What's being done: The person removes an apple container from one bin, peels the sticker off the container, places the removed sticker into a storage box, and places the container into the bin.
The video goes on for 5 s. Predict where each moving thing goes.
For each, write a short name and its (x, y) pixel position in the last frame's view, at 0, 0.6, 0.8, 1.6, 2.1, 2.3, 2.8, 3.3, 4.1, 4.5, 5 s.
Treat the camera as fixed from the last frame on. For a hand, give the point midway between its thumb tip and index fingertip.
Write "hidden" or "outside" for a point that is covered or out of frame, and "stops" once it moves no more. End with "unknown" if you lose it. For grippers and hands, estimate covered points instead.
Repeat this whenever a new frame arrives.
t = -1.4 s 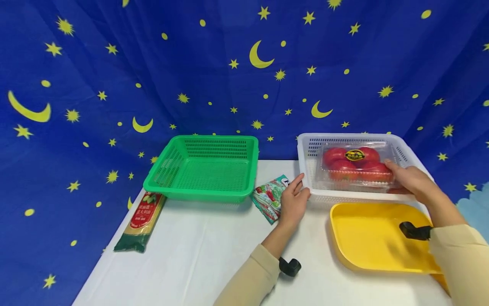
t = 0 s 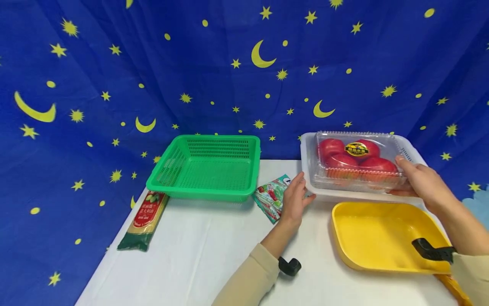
clear plastic container of apples: (358, 162) (348, 168) (344, 170) (331, 185) (321, 198) (316, 205) (300, 218) (288, 232) (280, 238) stops
black and yellow sticker: (357, 149) (346, 154) (343, 157) (330, 173) (319, 187) (314, 194) (298, 207) (287, 221) (279, 230) (276, 227) (276, 227)
left hand: (303, 176) (295, 172) (294, 172) (286, 179) (275, 190) (269, 194) (256, 209) (248, 221) (243, 228) stops
right hand: (395, 166) (385, 170) (383, 174) (372, 190) (364, 210) (358, 216) (340, 230) (327, 246) (317, 257) (315, 254) (299, 225)

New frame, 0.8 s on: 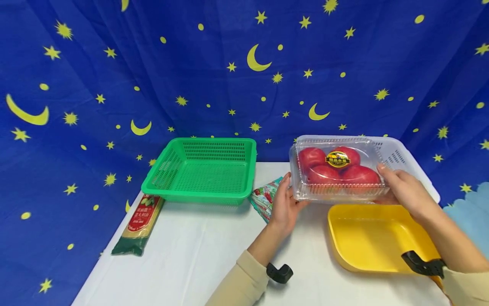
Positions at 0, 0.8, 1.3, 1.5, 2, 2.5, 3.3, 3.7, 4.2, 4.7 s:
clear plastic container of apples: (338, 172) (326, 187) (316, 200) (311, 206) (296, 220) (284, 234) (276, 241) stops
black and yellow sticker: (338, 159) (325, 175) (315, 189) (309, 195) (294, 209) (283, 223) (275, 232) (272, 229) stops
left hand: (290, 174) (281, 181) (271, 192) (265, 197) (252, 211) (244, 224) (239, 231) stops
right hand: (377, 175) (367, 191) (358, 211) (353, 218) (335, 231) (323, 248) (313, 259) (311, 256) (295, 227) (272, 223)

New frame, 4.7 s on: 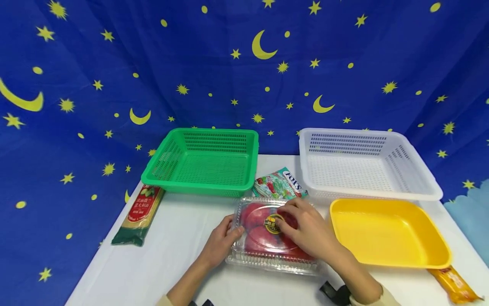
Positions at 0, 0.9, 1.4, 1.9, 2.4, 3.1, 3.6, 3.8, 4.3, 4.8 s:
black and yellow sticker: (274, 224) (275, 224) (277, 221) (276, 222) (279, 220) (287, 222) (303, 216) (309, 212) (321, 210) (340, 208)
right hand: (275, 217) (274, 216) (278, 212) (277, 214) (280, 211) (287, 213) (303, 205) (308, 203) (320, 202) (338, 200)

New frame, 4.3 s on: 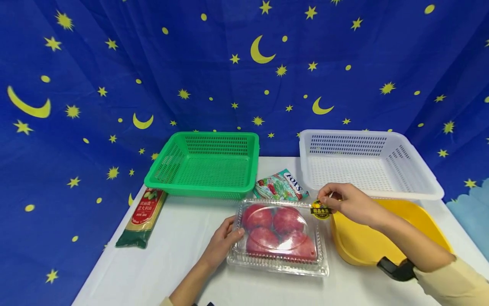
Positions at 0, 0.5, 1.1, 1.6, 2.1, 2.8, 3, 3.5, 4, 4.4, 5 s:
black and yellow sticker: (321, 210) (339, 208) (348, 217) (353, 230) (364, 234) (370, 234) stops
right hand: (320, 202) (337, 200) (344, 208) (346, 221) (355, 224) (365, 225) (363, 225) (364, 228) (356, 226) (351, 217) (335, 207)

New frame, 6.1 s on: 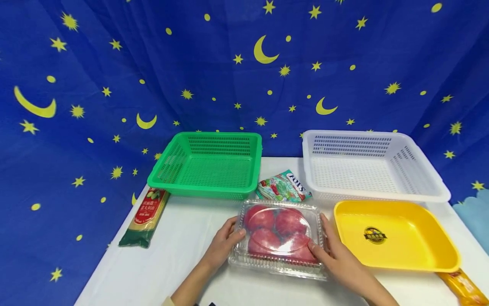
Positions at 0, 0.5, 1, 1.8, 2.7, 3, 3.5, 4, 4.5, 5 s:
clear plastic container of apples: (280, 238) (280, 238) (278, 238) (278, 241) (278, 240) (280, 233) (279, 228) (278, 223) (274, 218) (268, 198)
left hand: (242, 223) (241, 223) (240, 221) (239, 219) (235, 220) (229, 212) (219, 198) (223, 189) stops
right hand: (314, 228) (313, 235) (315, 236) (314, 239) (315, 237) (319, 234) (320, 229) (319, 224) (316, 219) (310, 205)

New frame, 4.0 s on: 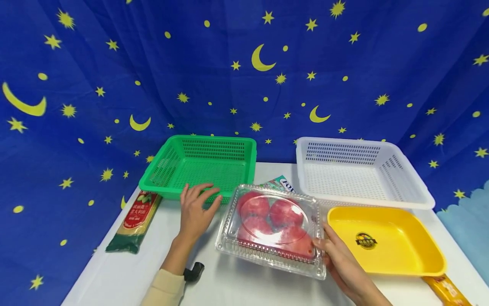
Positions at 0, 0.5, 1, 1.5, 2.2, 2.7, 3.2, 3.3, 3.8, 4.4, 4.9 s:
clear plastic container of apples: (272, 228) (269, 223) (263, 203) (257, 189) (249, 174) (241, 167) (234, 161) (233, 160) (225, 156) (216, 159) (213, 165)
right hand: (313, 229) (310, 224) (304, 210) (296, 196) (282, 182) (272, 169) (264, 163) (262, 161) (253, 156) (237, 159) (235, 159)

